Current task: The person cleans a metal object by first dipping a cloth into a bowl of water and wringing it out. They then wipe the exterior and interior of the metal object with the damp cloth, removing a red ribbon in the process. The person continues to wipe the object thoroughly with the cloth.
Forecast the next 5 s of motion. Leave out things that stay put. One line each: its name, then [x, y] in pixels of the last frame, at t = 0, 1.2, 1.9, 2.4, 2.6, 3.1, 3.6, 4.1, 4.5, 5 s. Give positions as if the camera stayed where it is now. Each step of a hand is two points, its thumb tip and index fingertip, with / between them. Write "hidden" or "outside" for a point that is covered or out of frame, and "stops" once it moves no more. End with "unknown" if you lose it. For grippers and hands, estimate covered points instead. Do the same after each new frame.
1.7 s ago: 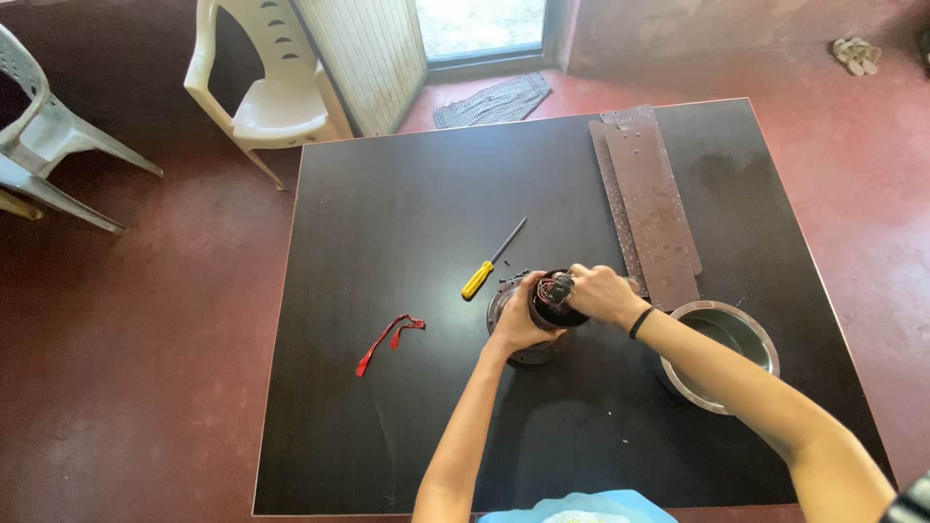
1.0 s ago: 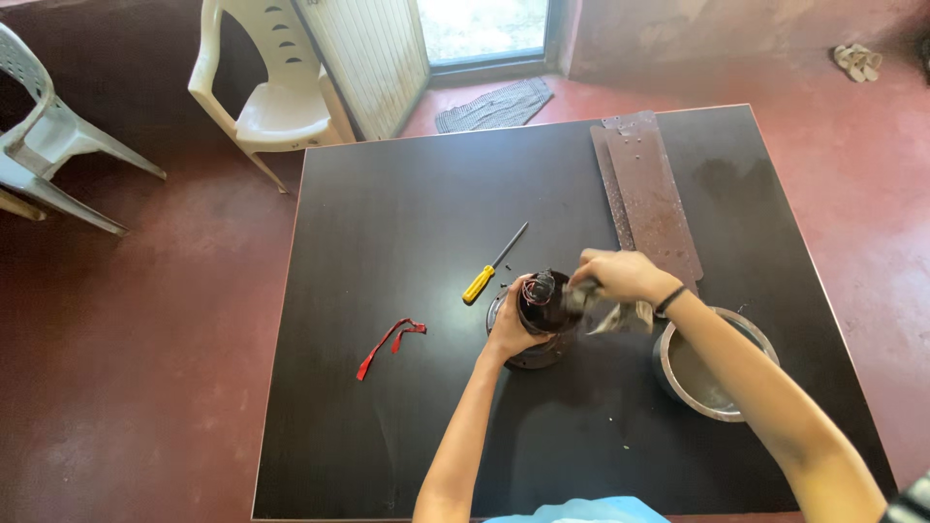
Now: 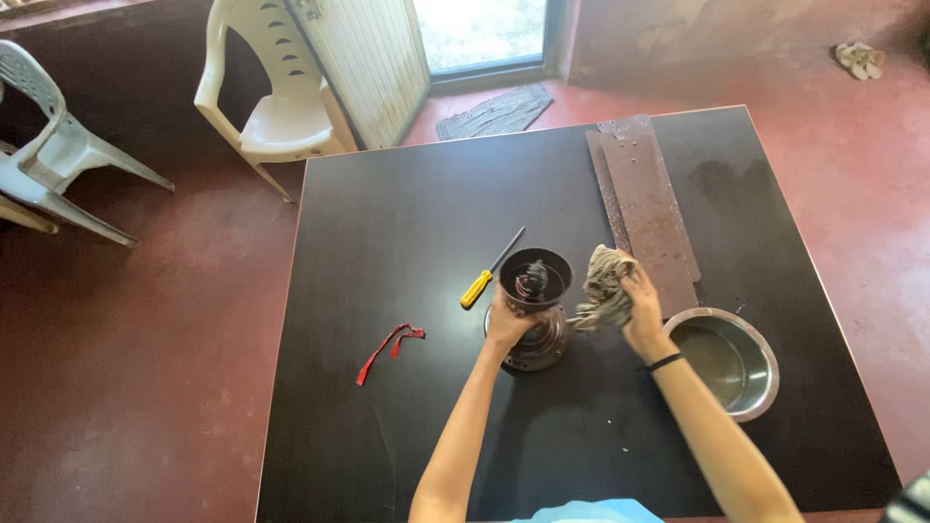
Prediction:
brown ceiling fan motor with canopy cups: [532, 305] [518, 299] [521, 295] [514, 295] [521, 301] [520, 297] [516, 298] [516, 299] [512, 297] [507, 298]
grey cleaning cloth: [604, 288] [536, 303] [552, 298] [552, 288] [536, 326] [529, 329] [525, 325] [542, 334] [532, 334] [511, 358]
left hand: [553, 315]/[519, 265] [525, 302]/[505, 274] [519, 293]/[502, 265] [518, 291]/[495, 262] [538, 308]/[515, 270] [536, 310]/[511, 270] [534, 307]/[512, 274] [544, 301]/[531, 280] [537, 304]/[527, 290] [532, 310]/[526, 295]
right hand: [622, 280]/[616, 258] [536, 321]/[536, 313] [550, 290]/[557, 272] [552, 309]/[557, 284] [525, 323]/[548, 297] [522, 332]/[536, 304] [512, 329]/[533, 300] [559, 325]/[565, 308] [519, 331]/[524, 314] [515, 327]/[519, 305]

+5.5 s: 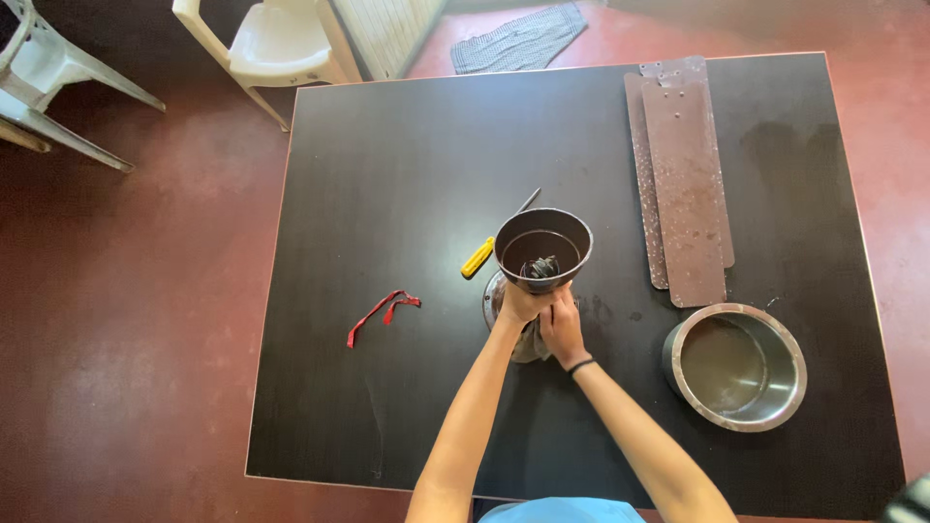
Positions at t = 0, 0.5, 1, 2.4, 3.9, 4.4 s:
grey cleaning cloth: [533, 338] [532, 341] [539, 339] [555, 325] [561, 330] [563, 330]
right hand: [544, 302]/[543, 284] [547, 330]/[555, 298] [542, 294]/[540, 288] [550, 287]/[549, 278] [552, 286]/[549, 275] [557, 354]/[548, 341]

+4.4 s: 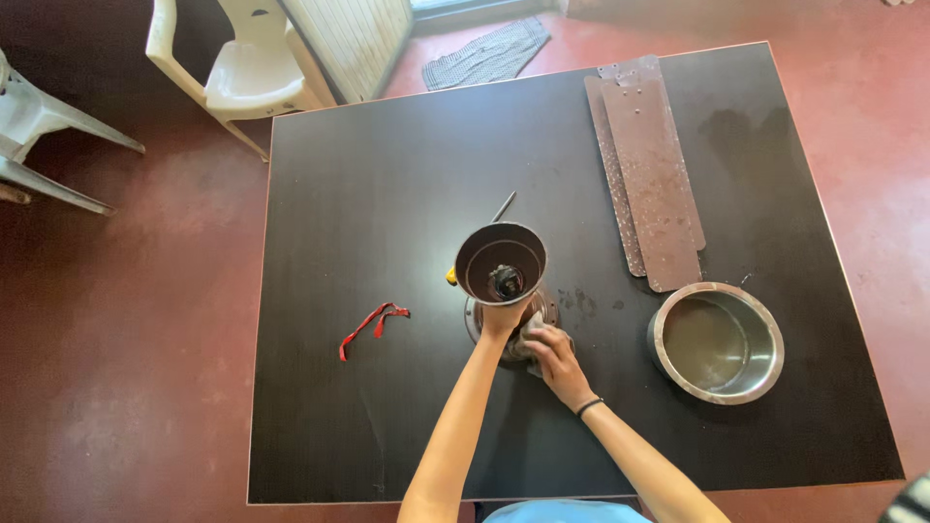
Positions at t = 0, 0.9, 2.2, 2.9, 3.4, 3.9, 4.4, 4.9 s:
brown ceiling fan motor with canopy cups: [504, 286] [515, 290] [520, 288] [520, 288] [528, 286] [534, 292] stops
grey cleaning cloth: [533, 336] [572, 294] [589, 321] [589, 323] [597, 347] stops
left hand: [535, 291]/[521, 274] [548, 298]/[549, 273] [545, 323]/[528, 287] [538, 330]/[525, 292] [534, 344]/[516, 286] [538, 330]/[517, 275] [547, 328]/[526, 268] [538, 323]/[527, 274]
right hand: [538, 357]/[528, 345] [572, 304]/[572, 287] [595, 328]/[596, 306] [589, 325]/[586, 303] [555, 309]/[555, 299] [565, 296]/[556, 294] [577, 281]/[571, 282] [625, 260]/[607, 250]

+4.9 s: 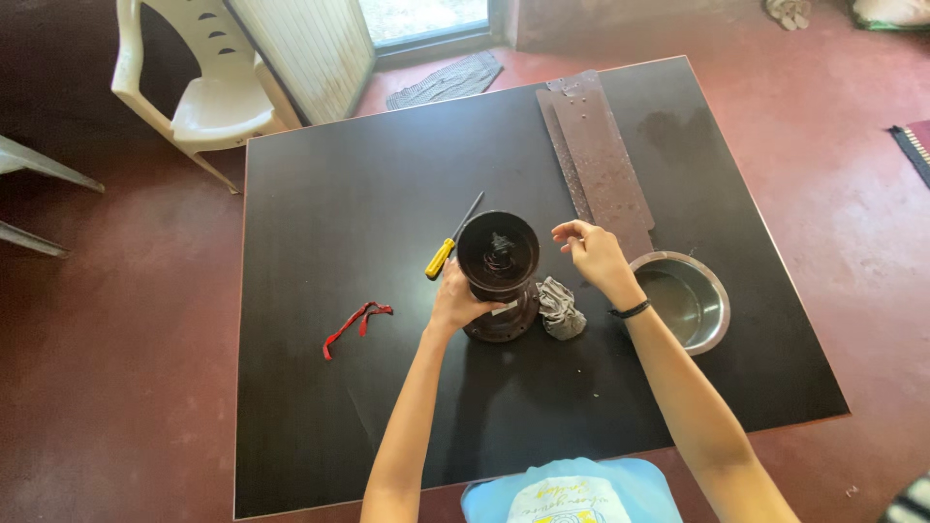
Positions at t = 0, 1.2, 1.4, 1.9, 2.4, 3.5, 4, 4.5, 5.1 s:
brown ceiling fan motor with canopy cups: [498, 276] [499, 277] [498, 279] [497, 279] [493, 277] [502, 273] [501, 269] [495, 260] [491, 238]
grey cleaning cloth: [559, 309] [559, 309] [559, 309] [554, 309] [535, 315] [533, 301] [544, 302] [532, 300] [518, 270]
left hand: [505, 305]/[489, 262] [517, 292]/[498, 252] [515, 291]/[496, 255] [509, 281]/[481, 245] [506, 263]/[482, 243] [518, 255]/[487, 245] [513, 242]/[480, 239] [505, 231]/[480, 239] [493, 202]/[470, 213]
right hand: [573, 238]/[558, 233] [526, 274]/[513, 255] [546, 281]/[536, 261] [557, 331]/[548, 311] [505, 328]/[494, 315] [535, 305]/[531, 289] [512, 314]/[509, 300] [528, 331]/[511, 314] [489, 289]/[486, 269]

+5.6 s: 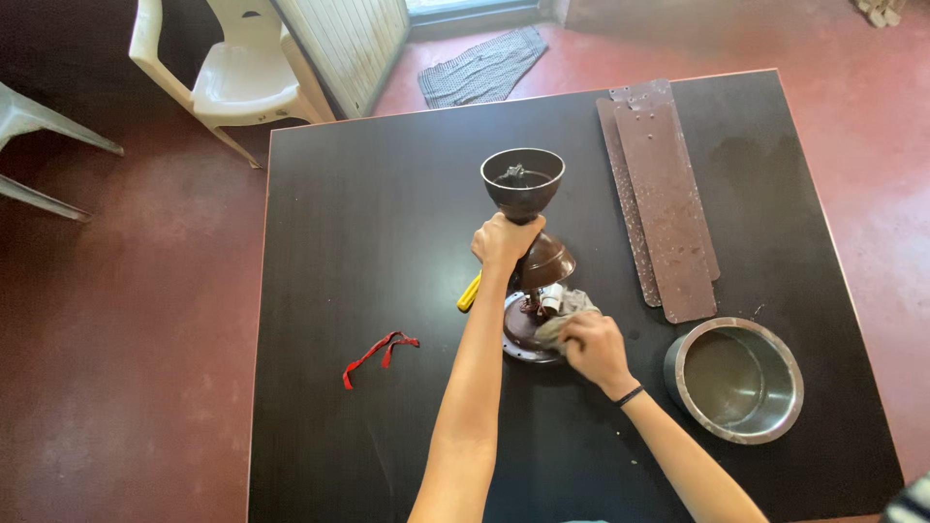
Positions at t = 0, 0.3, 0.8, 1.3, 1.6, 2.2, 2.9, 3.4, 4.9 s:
left hand: [540, 219]/[513, 224] [541, 217]/[516, 225] [544, 225]/[518, 233] [544, 228]/[520, 241] [548, 233]/[524, 242] [548, 233]/[523, 241] [553, 236]/[526, 245] stops
right hand: [572, 339]/[562, 334] [559, 321]/[556, 293] [579, 336]/[570, 332] [545, 349]/[536, 327] [514, 356]/[511, 331] [580, 327]/[574, 315] [564, 329]/[562, 314] [564, 340]/[561, 327] [567, 330]/[561, 306]

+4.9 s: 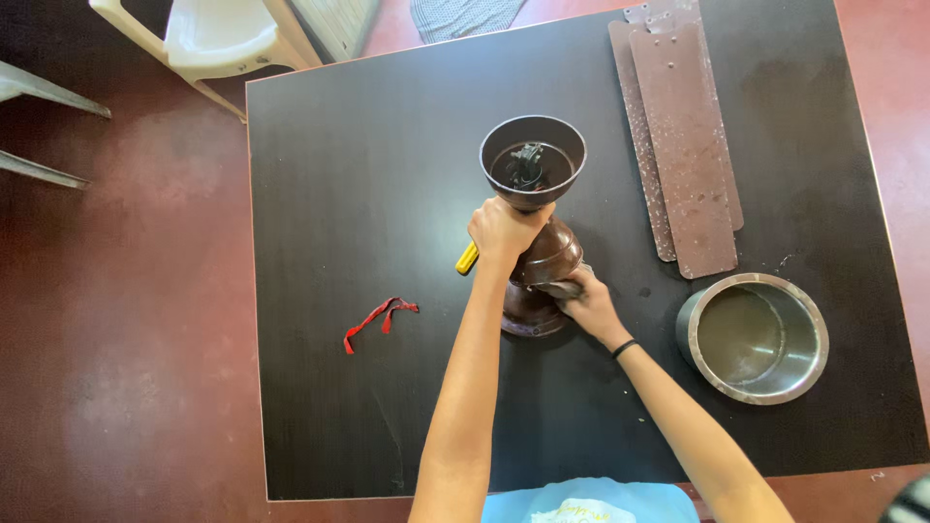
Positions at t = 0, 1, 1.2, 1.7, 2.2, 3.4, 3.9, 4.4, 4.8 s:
brown ceiling fan motor with canopy cups: [539, 240] [538, 240] [539, 241] [534, 240] [535, 243] [513, 264] [485, 281] stops
grey cleaning cloth: [567, 288] [556, 285] [559, 287] [565, 291] [572, 274] [556, 312] [526, 243] [537, 262] [550, 258]
left hand: [552, 201]/[521, 212] [552, 202]/[522, 215] [552, 201]/[521, 213] [548, 199]/[515, 213] [553, 209]/[521, 218] [524, 255]/[522, 232] [498, 283]/[493, 261] stops
right hand: [569, 297]/[563, 271] [563, 266]/[558, 250] [555, 253]/[557, 252] [558, 310]/[554, 299] [564, 280]/[567, 269] [550, 321]/[544, 310] [525, 254]/[524, 242] [533, 281]/[519, 262] [558, 252]/[555, 233]

